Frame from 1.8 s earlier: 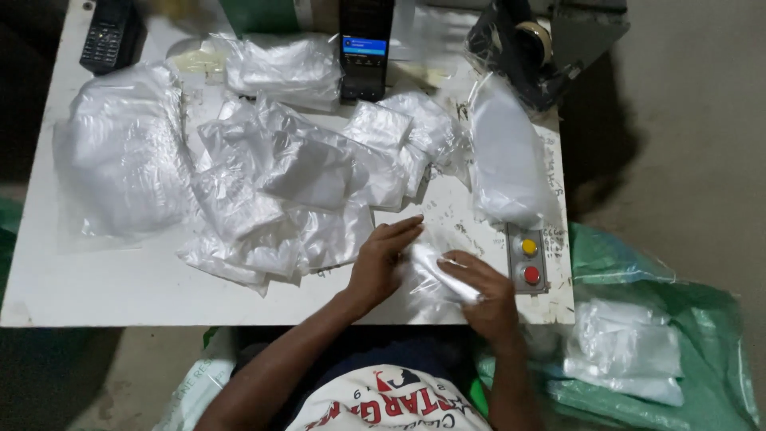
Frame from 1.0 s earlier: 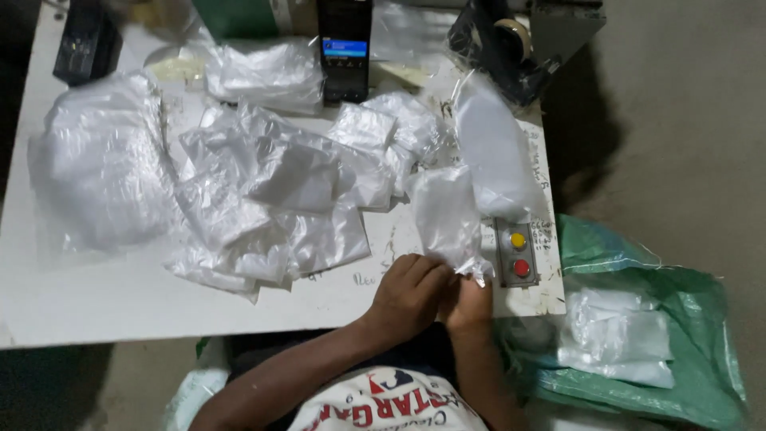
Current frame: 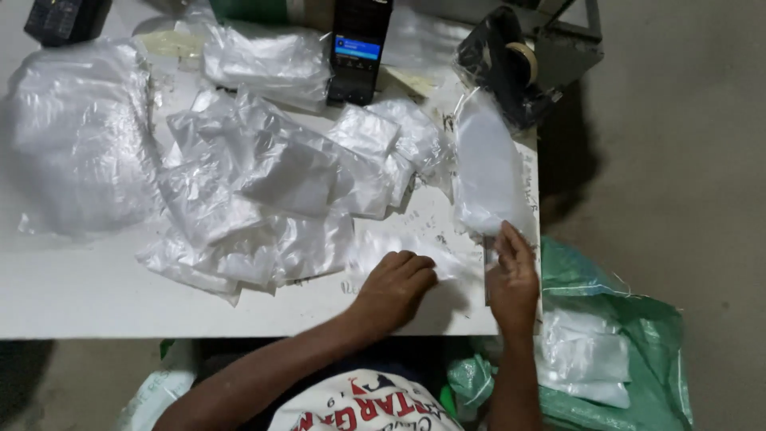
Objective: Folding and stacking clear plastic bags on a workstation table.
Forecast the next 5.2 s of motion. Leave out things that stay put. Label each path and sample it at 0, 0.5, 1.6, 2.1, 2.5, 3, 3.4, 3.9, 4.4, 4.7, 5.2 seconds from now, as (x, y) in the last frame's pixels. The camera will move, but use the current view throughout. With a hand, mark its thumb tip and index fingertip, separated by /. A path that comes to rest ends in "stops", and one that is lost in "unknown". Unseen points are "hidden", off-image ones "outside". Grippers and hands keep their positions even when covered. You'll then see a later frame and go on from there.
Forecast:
folded bundle of clear plastic bags: (407, 261) (372, 292) (365, 328) (335, 240) (369, 256) (361, 250) (370, 277) hidden hidden hidden hidden
bundle of clear plastic bags: (488, 165) (488, 165) (488, 165) (488, 165) (488, 165) (488, 165) (488, 165) (486, 166) (477, 210) (438, 252) (429, 262)
left hand: (428, 281)/(432, 274) (356, 277)/(352, 256) (359, 306)/(342, 311) (347, 278)/(346, 274) (384, 284)/(383, 284) (384, 279)/(385, 284) (370, 254)/(368, 260) (321, 259)/(321, 238) (375, 280)/(363, 244) (467, 269)/(432, 261) (394, 284)/(410, 282)
right hand: (486, 266)/(497, 231) (413, 282)/(421, 268) (375, 307)/(368, 307) (587, 69)/(562, 81) (563, 93)/(564, 108) (397, 268)/(399, 275) (390, 271)/(394, 283) (477, 171)/(521, 148) (469, 220)/(487, 204) (453, 257)/(453, 261) (443, 283)/(427, 280)

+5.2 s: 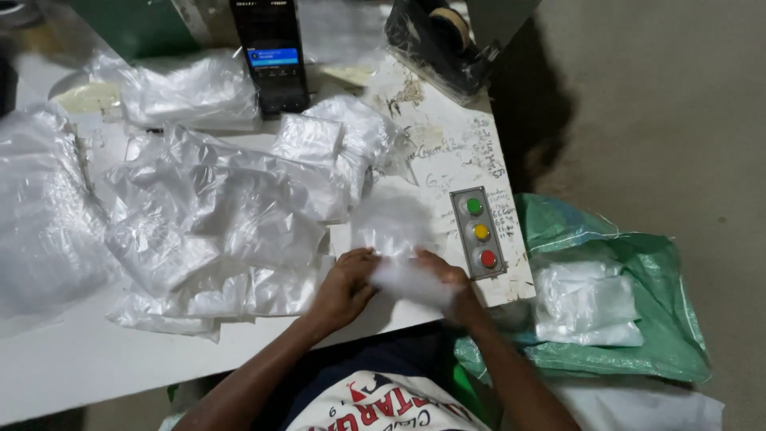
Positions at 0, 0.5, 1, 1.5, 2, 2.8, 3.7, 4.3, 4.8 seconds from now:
bundle of clear plastic bags: (401, 251) (398, 237) (402, 254) (422, 237) (402, 271) (441, 268) (449, 280) (433, 259) (407, 228)
single clear plastic wrapper bag: hidden hidden hidden (50, 265) (117, 289) (401, 229) (397, 237) (418, 237) (400, 223)
left hand: (373, 280)/(388, 275) (373, 225)/(345, 202) (391, 259)/(382, 273) (23, 269)/outside (136, 313)/(130, 294) (386, 241)/(380, 235) (399, 252)/(387, 250) (402, 263)/(411, 251) (430, 279)/(430, 276)
right hand: (419, 269)/(405, 269) (409, 263)/(399, 232) (406, 273)/(421, 238) (423, 242)/(431, 226) (409, 265)/(414, 243) (450, 277)/(445, 254) (434, 272)/(447, 260) (439, 265)/(447, 251) (440, 253)/(432, 241)

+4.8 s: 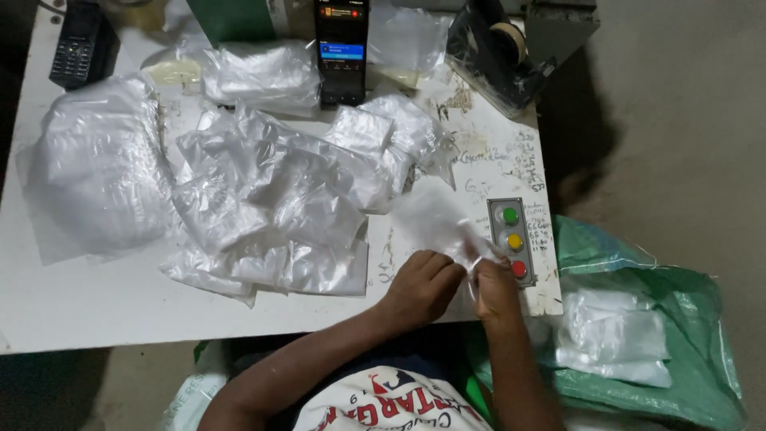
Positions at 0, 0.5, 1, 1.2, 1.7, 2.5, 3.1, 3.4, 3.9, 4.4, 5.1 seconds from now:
bundle of clear plastic bags: (443, 225) (449, 221) (446, 267) (426, 254) (425, 254) (384, 249) (428, 266) (414, 273) (404, 298) (402, 305) (388, 227)
single clear plastic wrapper bag: (437, 219) (449, 221) (446, 267) (426, 254) (425, 254) (384, 249) (428, 262) (414, 267) (404, 292) (402, 305) (388, 227)
left hand: (462, 273)/(462, 272) (465, 289)/(465, 287) (438, 255)/(433, 219) (425, 250)/(426, 221) (415, 254)/(412, 217) (423, 272)/(428, 240) (397, 246)/(403, 242) (412, 254)/(405, 232) (404, 280)/(399, 274) (398, 278)/(391, 277) (395, 252)/(398, 241)
right hand: (472, 253)/(465, 242) (476, 248)/(461, 255) (487, 217)/(485, 212) (447, 217)/(448, 183) (363, 80)/(389, 65) (321, 79)/(394, 43) (434, 297)/(443, 273) (429, 268)/(438, 239) (410, 286)/(412, 281) (407, 284)/(414, 283) (545, 34)/(528, 66)

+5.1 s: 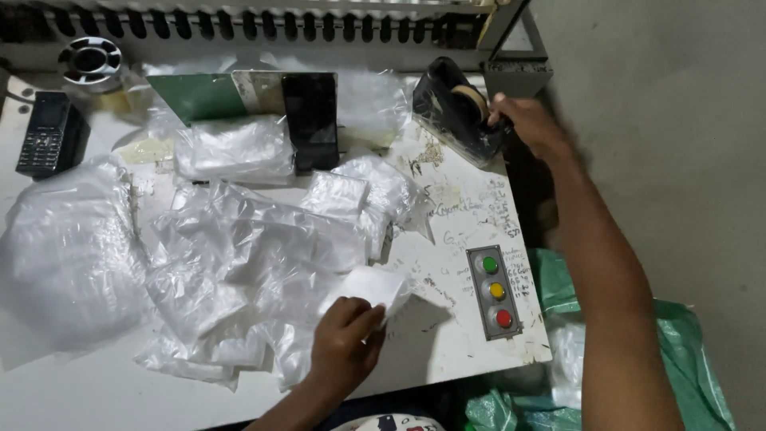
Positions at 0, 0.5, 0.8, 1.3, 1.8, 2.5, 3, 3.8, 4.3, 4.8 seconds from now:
bundle of clear plastic bags: (369, 296) (385, 286) (384, 287) (353, 269) hidden hidden hidden hidden hidden hidden
bundle of clear plastic bags: hidden hidden hidden hidden (170, 114) (208, 70) (61, 90) (389, 322) (398, 315) (399, 304)
bundle of clear plastic bags: hidden hidden hidden hidden (376, 114) (400, 90) (440, 187) (446, 189) stops
single clear plastic wrapper bag: (369, 296) (385, 286) (384, 287) (353, 269) hidden hidden hidden hidden hidden hidden
left hand: (378, 321)/(380, 310) (406, 308)/(409, 304) (403, 310)/(406, 308) (306, 270)/(314, 254) (101, 107)/(144, 146) (192, 103)/(180, 97) (58, 117)/(31, 129) (390, 297)/(374, 292) (386, 331)/(385, 325) (383, 286)/(358, 253)
right hand: (502, 97)/(491, 122) (512, 158)/(510, 166) (436, 265)/(437, 274) (369, 282)/(374, 268) (375, 109)/(407, 115) (410, 103)/(435, 93) (449, 254)/(448, 189) (387, 299)/(392, 287) (415, 345)/(408, 330) (400, 319)/(396, 291)

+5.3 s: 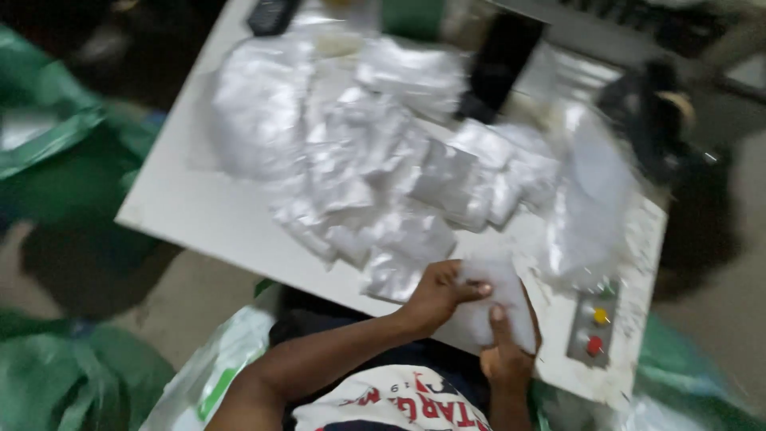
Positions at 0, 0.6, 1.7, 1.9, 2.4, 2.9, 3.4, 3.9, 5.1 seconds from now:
bundle of clear plastic bags: (497, 305) (494, 283) (542, 329) (549, 339) (510, 305) (518, 266) (482, 278) (476, 288) (466, 322)
bundle of clear plastic bags: (589, 198) (589, 198) (589, 198) (589, 198) (589, 198) (589, 198) (589, 198) (589, 198) (566, 274)
single clear plastic wrapper bag: hidden (242, 134) (514, 252) (520, 260) (519, 282) (519, 259) (482, 278) (476, 288) (466, 322)
left hand: (489, 289)/(484, 286) (216, 142)/(213, 144) (488, 264)/(482, 268) (496, 284)/(483, 279) (472, 280)/(503, 270) (532, 311)/(537, 308) (512, 317)/(523, 308) (499, 312)/(506, 270) (592, 247)/(562, 242)
right hand: (498, 306)/(515, 290) (503, 295)/(511, 283) (555, 339)/(562, 320) (554, 336)/(559, 311) (524, 320)/(517, 301) (537, 295)/(539, 287) (513, 292)/(492, 295) (615, 224)/(624, 216) (582, 266)/(582, 257)

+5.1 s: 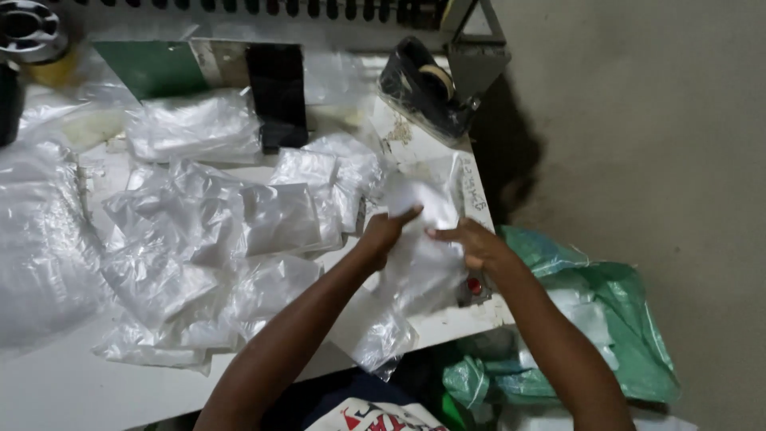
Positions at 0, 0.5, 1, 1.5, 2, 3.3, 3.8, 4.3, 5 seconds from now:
bundle of clear plastic bags: (425, 245) (410, 299) (396, 247) (392, 252) (425, 257) (436, 288) (485, 283) (414, 278) (403, 246)
single clear plastic wrapper bag: hidden hidden hidden hidden hidden (389, 262) (402, 266) (418, 255) (394, 235)
left hand: (428, 216)/(410, 220) (385, 273)/(394, 270) (378, 244)/(367, 229) (408, 246)/(393, 243) (209, 276)/(183, 256) (362, 243)/(377, 264) (380, 260)/(375, 258) (392, 269)/(403, 253) (429, 291)/(428, 286)
right hand: (433, 232)/(431, 224) (406, 294)/(405, 285) (393, 309)/(394, 248) (406, 261)/(414, 243) (422, 271)/(447, 246) (455, 313)/(456, 280) (485, 285)/(479, 309) (431, 299)/(431, 283) (416, 275)/(430, 260)

